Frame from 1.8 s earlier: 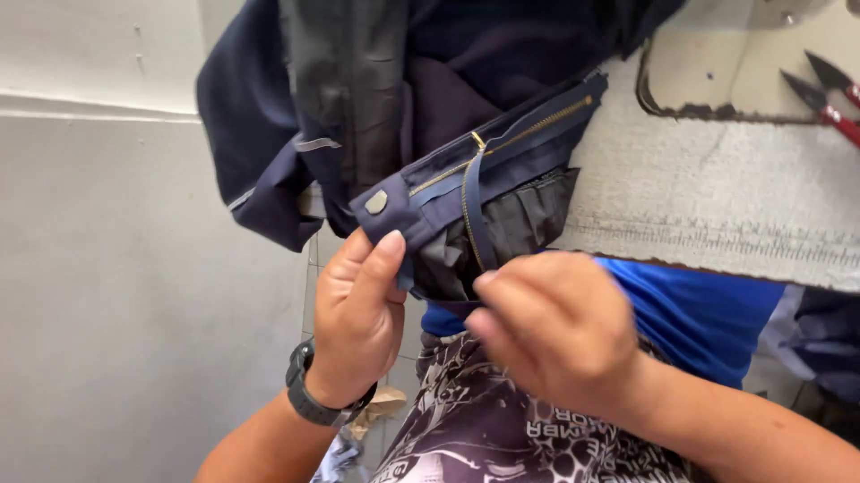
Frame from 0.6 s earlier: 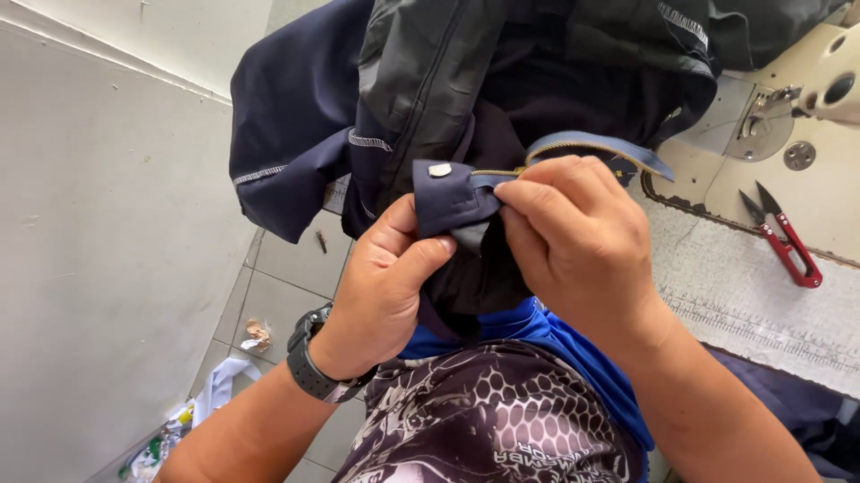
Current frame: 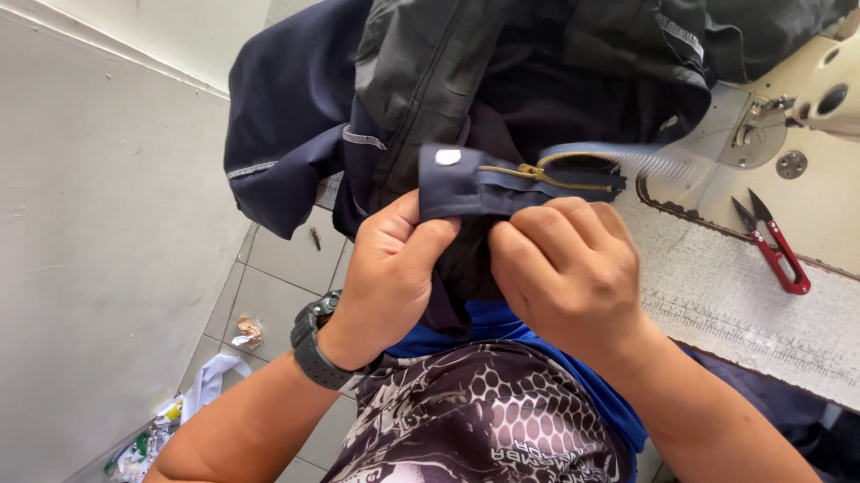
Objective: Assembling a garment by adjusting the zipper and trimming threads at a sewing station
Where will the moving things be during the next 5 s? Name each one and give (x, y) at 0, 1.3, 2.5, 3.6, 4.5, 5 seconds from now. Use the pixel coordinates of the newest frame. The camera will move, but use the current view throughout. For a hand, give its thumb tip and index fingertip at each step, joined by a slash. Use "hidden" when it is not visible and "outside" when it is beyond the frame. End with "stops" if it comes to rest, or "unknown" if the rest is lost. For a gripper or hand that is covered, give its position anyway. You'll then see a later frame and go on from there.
navy garment with gray lining and zipper: (470, 114) (474, 127) (480, 126) (491, 125) stops
red thread snips: (773, 246) (773, 246) (773, 246) (773, 246) (774, 243) (642, 299)
left hand: (452, 220)/(471, 222) (480, 237)/(492, 227) (478, 218)/(488, 208) (499, 234)/(522, 221) (497, 239)/(515, 223) (506, 258)/(518, 248)
right hand: (498, 227)/(501, 235) (495, 225)/(506, 235) (527, 203)/(527, 183) (515, 234)/(521, 227) (765, 250)/(792, 223) (630, 313)/(667, 277)

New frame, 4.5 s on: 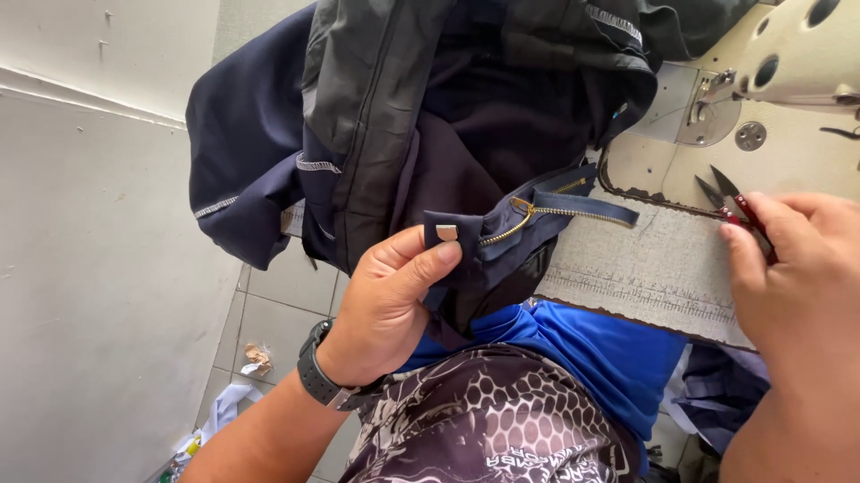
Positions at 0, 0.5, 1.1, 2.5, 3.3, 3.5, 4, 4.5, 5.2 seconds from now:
red thread snips: (739, 215) (608, 284) (552, 261) (558, 262) (551, 262) (549, 263) (541, 256) (540, 262) (528, 254)
left hand: (453, 248)/(472, 229) (466, 265)/(480, 253) (473, 268)/(492, 251) (483, 269)/(498, 255) (489, 269)/(508, 251) (491, 266)/(509, 253) (483, 263)/(501, 247) (484, 265)/(504, 249) (476, 251)/(458, 241)
right hand: (732, 222)/(756, 193) (590, 308)/(620, 268) (545, 292)/(556, 266) (551, 284)/(556, 264) (547, 284)/(551, 266) (545, 285)/(549, 266) (542, 278)/(546, 262) (542, 281)/(545, 264) (532, 273)/(535, 255)

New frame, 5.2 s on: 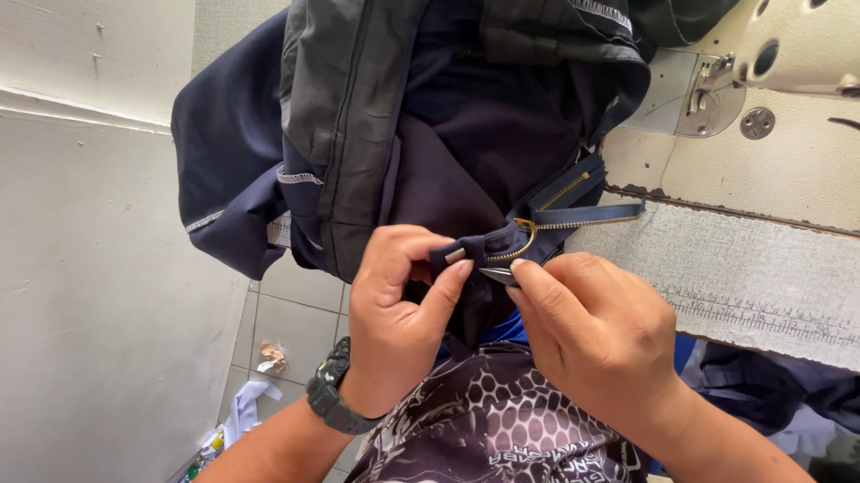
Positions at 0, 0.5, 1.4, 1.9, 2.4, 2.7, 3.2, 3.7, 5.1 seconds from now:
navy garment with gray lining and zipper: (410, 148) (411, 147) (409, 148) (409, 148) (408, 147) (409, 156) (418, 170) stops
red thread snips: (501, 275) (486, 279) (500, 285) (502, 288) (515, 294) (576, 273) (810, 165) stops
left hand: (461, 263)/(442, 253) (466, 266)/(461, 279) (465, 281)/(470, 288) (470, 283)/(470, 295) (467, 291)/(477, 279) (489, 297)/(490, 275) (504, 333)/(490, 330) (498, 326)/(493, 336) (503, 325)/(496, 304)
right hand: (519, 285)/(521, 266) (508, 282)/(501, 273) (533, 287)/(520, 282) (538, 288)/(523, 285) (543, 302)/(536, 294) (602, 284)/(609, 259) (688, 279)/(706, 254) (525, 307)/(518, 309) (524, 297)/(513, 289)

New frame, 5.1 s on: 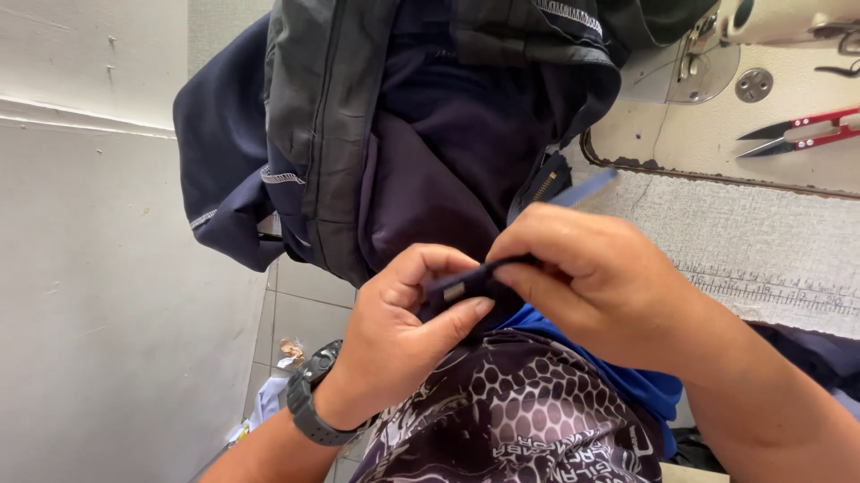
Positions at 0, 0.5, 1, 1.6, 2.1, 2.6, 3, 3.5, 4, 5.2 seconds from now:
navy garment with gray lining and zipper: (396, 145) (396, 142) (416, 150) (386, 122) (362, 128) (383, 103) (380, 98) (379, 102) (378, 101) (374, 130)
left hand: (485, 302)/(479, 281) (450, 308)/(472, 286) (594, 261)/(625, 184) (590, 182)/(603, 135) (607, 196)/(615, 164) (597, 225)/(600, 221) (601, 247)/(594, 238) (583, 284)/(571, 270) (593, 309)/(574, 283) (557, 253)/(556, 275)
right hand: (504, 272)/(493, 265) (557, 285)/(558, 281) (731, 255)/(705, 231) (627, 223)/(641, 215) (643, 205)/(659, 178) (615, 253)/(623, 238) (599, 247)/(607, 232) (595, 256)/(621, 240) (603, 280)/(623, 285) (585, 290)/(576, 277)

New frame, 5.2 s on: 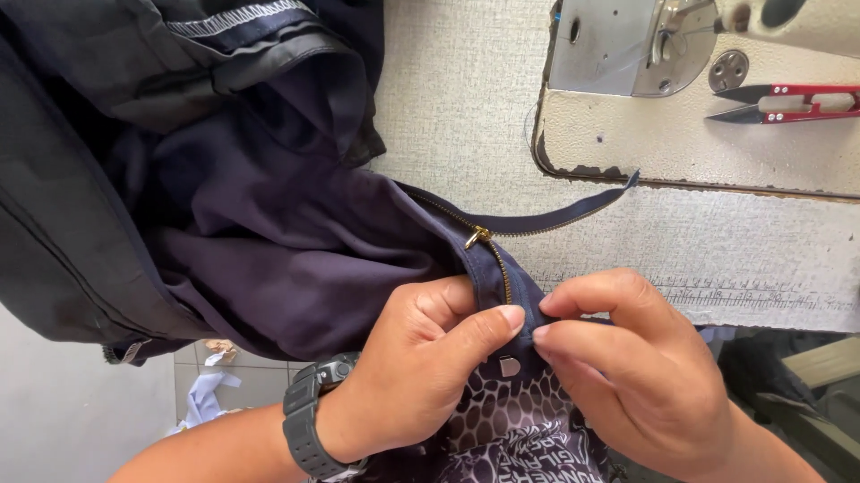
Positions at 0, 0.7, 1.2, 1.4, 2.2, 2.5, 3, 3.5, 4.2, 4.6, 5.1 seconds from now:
red thread snips: (790, 103) (790, 103) (790, 103) (746, 140) (550, 306) (547, 313) (547, 315) (549, 312) (552, 306) (552, 310) (544, 309)
left hand: (519, 313)/(519, 337) (517, 309)/(531, 317) (519, 335)/(512, 321) (512, 332)/(513, 315) (514, 324)/(518, 315) (514, 326)/(519, 318) (519, 325)/(517, 322) (516, 317)/(499, 294) (508, 318)/(523, 297) stops
right hand: (552, 348)/(542, 336) (535, 343)/(548, 345) (641, 255)/(662, 231) (742, 155)/(757, 102) (583, 305)/(566, 290) (579, 312)/(560, 297) (583, 316)/(564, 311) (583, 316)/(562, 309) (581, 307)/(569, 303) (585, 310)/(570, 306) (581, 312)/(557, 305)

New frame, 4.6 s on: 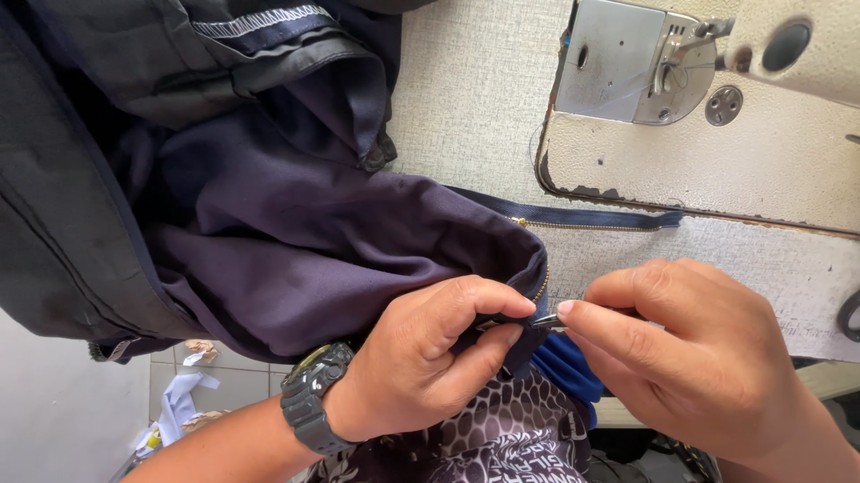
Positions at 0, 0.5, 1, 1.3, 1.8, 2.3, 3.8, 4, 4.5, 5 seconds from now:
red thread snips: (551, 319) (544, 318) (546, 318) (544, 319) (599, 315) (608, 300) (592, 331) (549, 332) (591, 299) (603, 289)
left hand: (510, 329)/(524, 308) (509, 325)/(522, 305) (507, 327)/(523, 306) (507, 328)/(523, 308) (508, 328)/(527, 293) (508, 323)/(515, 329) (507, 343)/(521, 333) (502, 341)/(520, 331) (518, 318)/(527, 323) (506, 317)/(522, 321)
right hand: (583, 321)/(569, 316) (580, 323)/(556, 315) (575, 321)/(560, 314) (571, 321)/(562, 319) (564, 327)/(588, 297) (547, 299)/(558, 316) (597, 350)/(569, 318) (594, 334)/(579, 316) (541, 293)/(568, 314) (551, 291)/(561, 304)

